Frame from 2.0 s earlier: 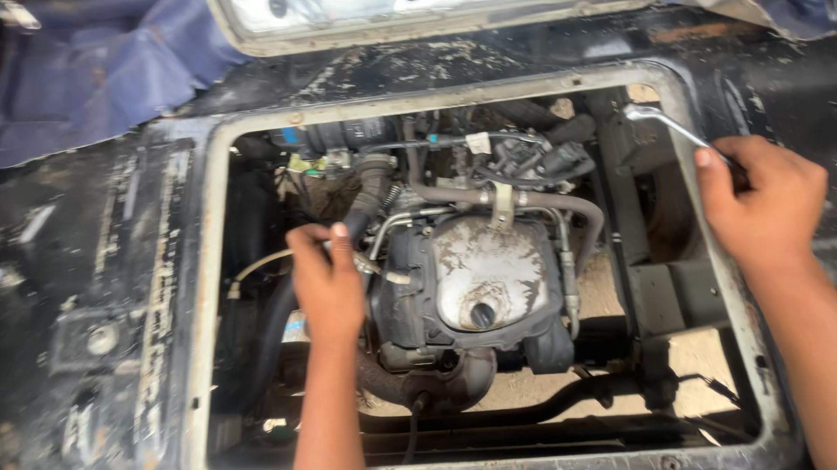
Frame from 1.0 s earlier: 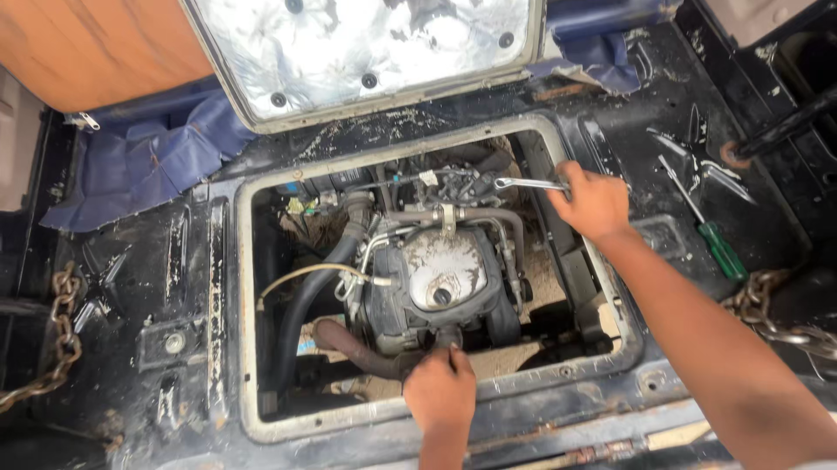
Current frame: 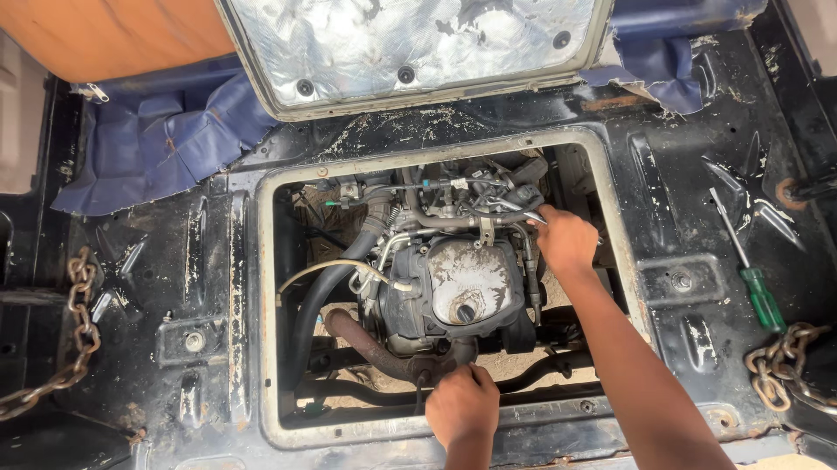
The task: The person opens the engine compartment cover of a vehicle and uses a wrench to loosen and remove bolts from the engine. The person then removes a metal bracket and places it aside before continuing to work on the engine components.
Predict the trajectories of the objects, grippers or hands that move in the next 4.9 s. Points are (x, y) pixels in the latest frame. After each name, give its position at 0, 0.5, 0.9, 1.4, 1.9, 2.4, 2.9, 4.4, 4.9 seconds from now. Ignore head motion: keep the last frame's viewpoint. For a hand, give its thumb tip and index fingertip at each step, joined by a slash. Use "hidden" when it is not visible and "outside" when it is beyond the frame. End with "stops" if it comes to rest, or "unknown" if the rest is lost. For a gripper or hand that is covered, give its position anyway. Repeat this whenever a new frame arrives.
silver ring wrench: (547, 223) (507, 260) (493, 235) (512, 235) (573, 256) (521, 238) (482, 214) (545, 252) (514, 216)
right hand: (536, 218)/(537, 204) (502, 259)/(505, 251) (498, 243)/(475, 231) (515, 237)/(487, 231) (570, 264)/(560, 247) (530, 256)/(517, 235) (491, 223)/(487, 214) (540, 253)/(543, 252) (512, 217)/(520, 215)

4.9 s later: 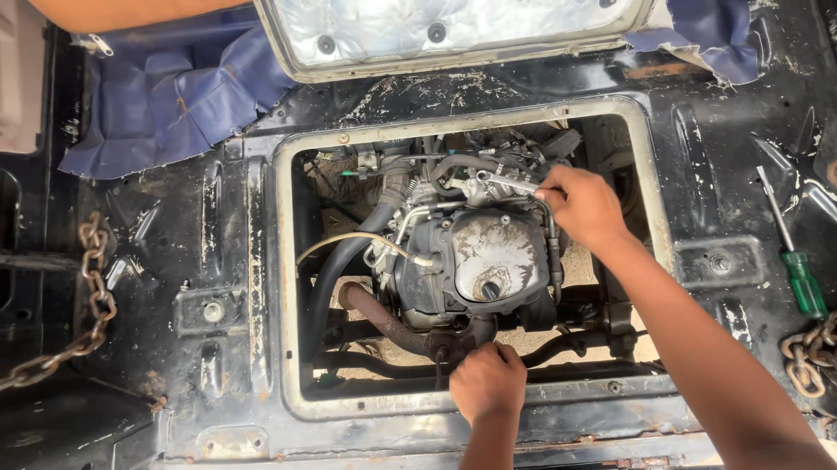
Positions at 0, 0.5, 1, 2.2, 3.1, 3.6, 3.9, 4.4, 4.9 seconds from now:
silver ring wrench: (541, 191) (520, 176) (630, 281) (588, 272) (573, 265) (548, 262) (504, 268) (418, 263) (275, 272)
gray ring-shaped engine shroud: (494, 264) (494, 264) (494, 264) (492, 263) (495, 262) (491, 260) (480, 249) (374, 260) (265, 246)
left hand: (499, 345)/(499, 364) (495, 343)/(494, 361) (495, 341)/(492, 360) (491, 338)/(478, 345) (494, 341)/(484, 351) (497, 337)/(484, 347) (492, 341)/(481, 351) (501, 345)/(485, 348) (511, 337)/(487, 337)
right hand: (539, 192)/(547, 191) (518, 177)/(531, 175) (631, 287)/(646, 288) (575, 248)/(552, 253) (554, 245)/(555, 254) (530, 240)/(535, 248) (482, 235)/(491, 245) (395, 276)/(408, 277) (296, 284)/(294, 269)

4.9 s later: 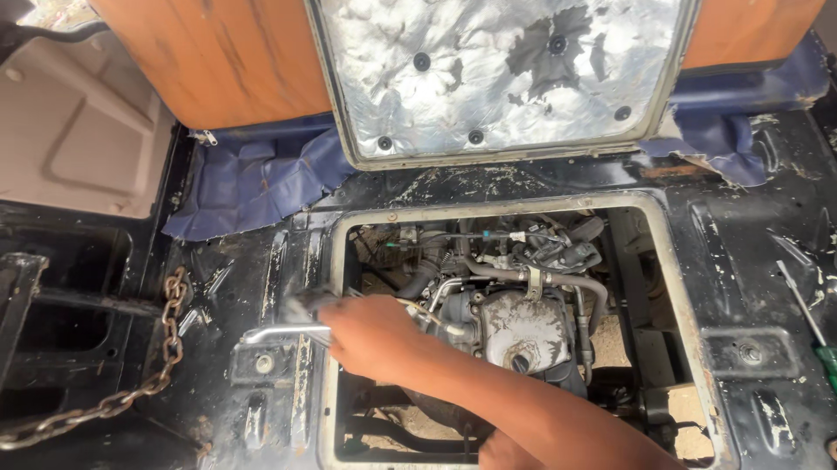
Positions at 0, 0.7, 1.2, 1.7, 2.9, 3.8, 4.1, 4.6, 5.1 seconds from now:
silver ring wrench: (324, 332) (218, 211) (391, 295) (734, 368) (740, 369) (721, 372) (722, 369) (733, 378) (727, 375)
gray ring-shaped engine shroud: (314, 307) (95, 282) (239, 256) stops
tubular metal socket: hidden hidden hidden (512, 401) (509, 398) (721, 271) (810, 218) stops
left hand: (540, 416)/(516, 414) (533, 432)/(514, 436) (537, 414)/(523, 425) (530, 417)/(520, 424) (516, 409)/(493, 396) (741, 203)/(719, 179) (515, 241)/(499, 236) (532, 274)/(502, 256) (551, 293)/(516, 264)
right hand: (342, 344)/(341, 330) (172, 198)/(174, 218) (377, 278)/(361, 276) (729, 373)/(734, 353) (717, 358)/(721, 339) (706, 374)/(705, 343) (707, 373)/(707, 343) (717, 378)/(713, 346) (713, 378)/(712, 347)

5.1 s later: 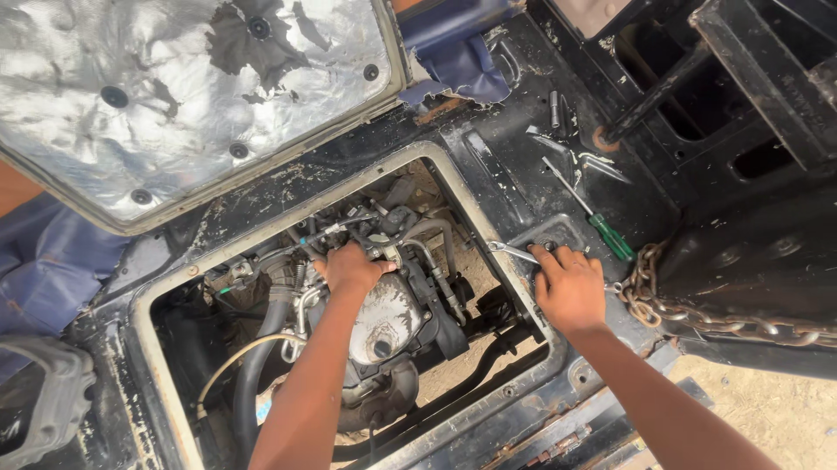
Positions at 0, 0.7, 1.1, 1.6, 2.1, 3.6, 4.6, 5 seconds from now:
silver ring wrench: (552, 265) (551, 264) (552, 260) (555, 253) (551, 267) (571, 243) (588, 247) (592, 247)
tubular metal socket: (555, 110) (555, 110) (555, 110) (555, 110) (555, 110) (308, 311) (338, 306) (341, 303)
left hand: (400, 262)/(360, 249) (364, 247)/(338, 230) (343, 407)/(359, 426) (463, 422)/(462, 423) (542, 251)/(552, 244) (315, 313)/(313, 306) (340, 308)/(336, 300) (342, 307)/(342, 295)
right hand: (544, 273)/(534, 248) (543, 272)/(532, 247) (540, 269)/(534, 244) (542, 261)/(535, 237) (535, 274)/(535, 254) (560, 238)/(568, 246) (582, 240)/(586, 240) (585, 240)/(587, 240)

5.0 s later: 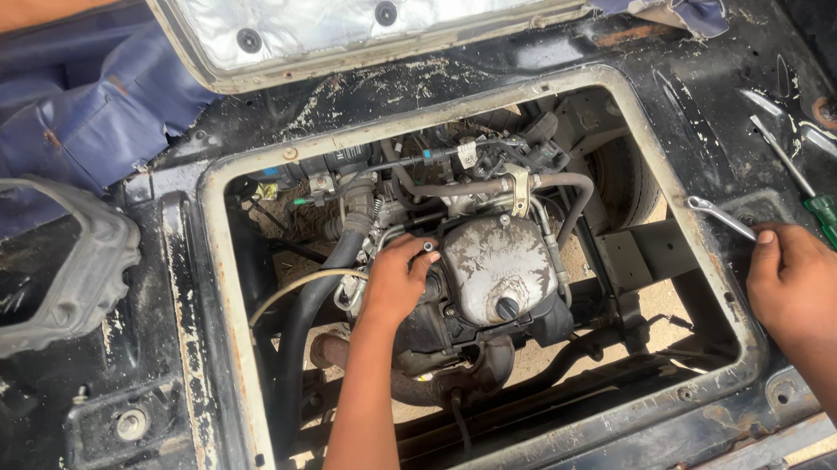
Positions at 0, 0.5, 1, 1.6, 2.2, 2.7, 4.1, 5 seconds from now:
silver ring wrench: (772, 244) (766, 243) (769, 241) (604, 242) (522, 246) (512, 237) (514, 223) (510, 242)
right hand: (768, 233)/(761, 236) (769, 236)/(761, 246) (767, 235)/(762, 240) (585, 246)/(592, 237) (492, 251)/(513, 244) (485, 244)/(503, 236) (488, 241)/(510, 231) (483, 246)/(505, 238)

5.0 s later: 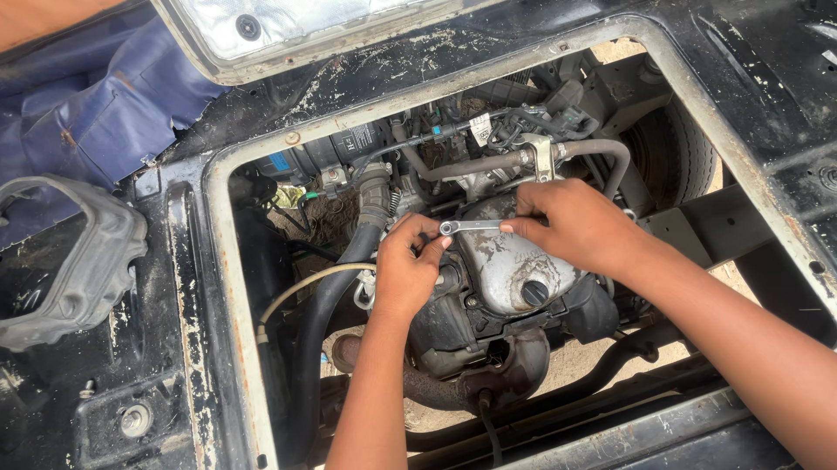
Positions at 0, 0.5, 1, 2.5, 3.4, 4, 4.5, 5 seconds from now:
silver ring wrench: (536, 223) (538, 212) (543, 213) (543, 195) (542, 188) (527, 174) (536, 167) (544, 203)
left hand: (448, 240)/(441, 235) (450, 244)/(446, 240) (455, 228)/(445, 241) (457, 222)/(442, 238) (457, 217)/(442, 233) (457, 221)/(441, 235) (454, 219)/(440, 234) (447, 218)/(443, 231)
right hand: (505, 229)/(530, 220) (514, 224)/(533, 214) (525, 227)/(548, 206) (612, 101)/(606, 115) (611, 83)/(602, 102) (593, 51)/(583, 74) (556, 72)/(563, 69) (561, 212)/(580, 194)

